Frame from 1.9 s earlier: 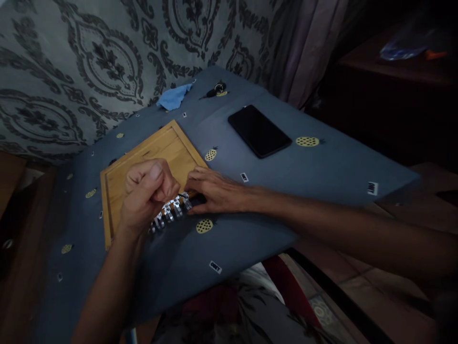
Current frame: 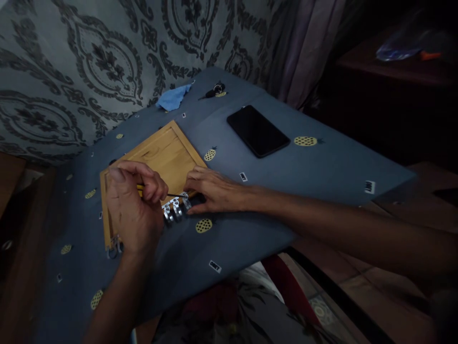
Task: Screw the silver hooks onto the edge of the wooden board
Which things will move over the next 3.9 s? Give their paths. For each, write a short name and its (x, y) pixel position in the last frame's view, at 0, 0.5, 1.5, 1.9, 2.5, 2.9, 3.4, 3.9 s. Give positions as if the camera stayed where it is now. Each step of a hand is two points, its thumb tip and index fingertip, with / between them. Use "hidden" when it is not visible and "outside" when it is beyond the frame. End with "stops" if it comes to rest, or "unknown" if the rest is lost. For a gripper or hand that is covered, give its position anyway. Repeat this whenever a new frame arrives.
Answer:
left hand: (109, 152)/(149, 177) (134, 154)/(157, 178) (142, 144)/(164, 162) (137, 144)/(161, 173) (118, 146)/(147, 168) (137, 150)/(155, 169) (159, 154)/(155, 154) (166, 149)/(168, 160)

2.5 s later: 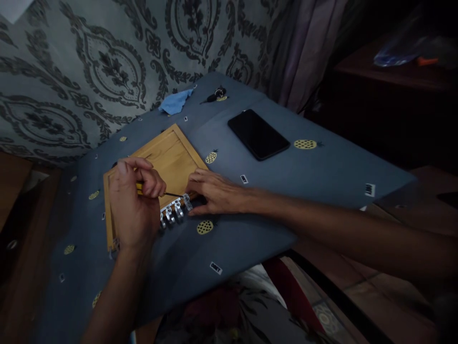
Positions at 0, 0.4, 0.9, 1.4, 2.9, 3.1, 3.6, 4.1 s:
yellow and black screwdriver: (147, 189) (151, 189) (152, 186) (157, 184) (159, 184) (156, 183) (150, 184) (157, 188)
left hand: (124, 148)/(150, 170) (141, 152)/(158, 171) (162, 156)/(158, 156) (169, 152)/(171, 162) (168, 174)/(163, 172) (168, 178)/(165, 169) (150, 180)/(145, 174) (159, 185)/(156, 179)

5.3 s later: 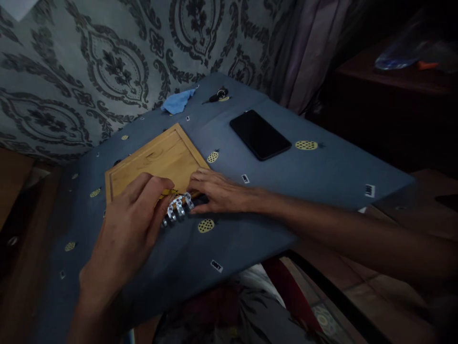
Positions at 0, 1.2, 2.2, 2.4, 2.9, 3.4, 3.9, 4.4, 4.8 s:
yellow and black screwdriver: (167, 192) (161, 190) (163, 181) (162, 179) (162, 180) (161, 183) (157, 187) (161, 185) (162, 186)
left hand: (170, 193)/(176, 193) (163, 190)/(170, 187) (167, 176)/(165, 168) (168, 177)/(164, 168) (167, 178)/(166, 169) (163, 184)/(164, 169) (152, 185)/(156, 172) (161, 184)/(162, 171) (161, 184)/(163, 172)

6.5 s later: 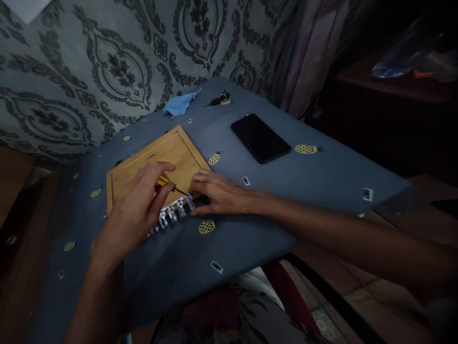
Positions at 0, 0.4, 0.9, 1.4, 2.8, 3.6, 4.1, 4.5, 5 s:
yellow and black screwdriver: (167, 183) (166, 183) (165, 184) (161, 190) (170, 180) hidden hidden (131, 194) (154, 189)
left hand: (170, 183)/(175, 172) (175, 178)/(172, 176) (168, 183)/(170, 169) (165, 187)/(166, 173) (186, 172)/(191, 174) (168, 164)/(179, 175) (147, 150)/(161, 155) (102, 144)/(133, 159) (137, 151)/(156, 163)

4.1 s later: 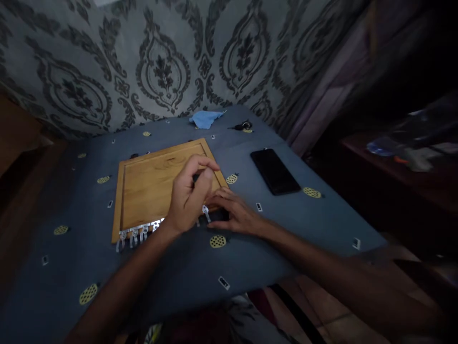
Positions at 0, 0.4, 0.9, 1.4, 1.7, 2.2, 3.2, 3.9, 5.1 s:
yellow and black screwdriver: hidden (188, 201) (203, 200) (205, 199) (204, 199) (204, 199) (211, 203) (202, 185) (207, 188)
left hand: (210, 165)/(216, 171) (186, 153)/(194, 169) (203, 163)/(207, 176) (206, 166)/(208, 176) (206, 164)/(207, 176) (206, 164)/(208, 175) (213, 170)/(213, 182) (210, 181)/(210, 173) (213, 189)/(212, 179)

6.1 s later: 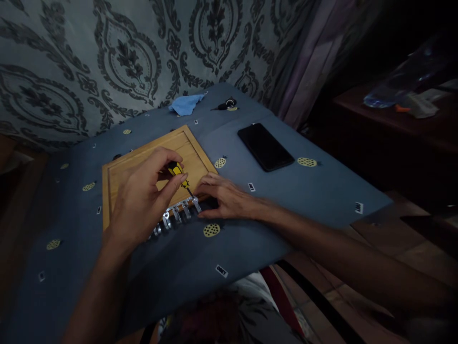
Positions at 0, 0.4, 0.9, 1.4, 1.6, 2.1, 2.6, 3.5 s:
yellow and black screwdriver: (180, 177) (180, 176) (181, 176) (181, 178) (180, 178) (171, 177) (178, 179) (180, 182)
left hand: (185, 173)/(183, 166) (189, 174)/(182, 167) (187, 174)/(189, 166) (188, 172)/(190, 167) (181, 173)/(186, 163) (173, 173)/(172, 165) (183, 174)/(180, 169) (189, 180)/(184, 179)

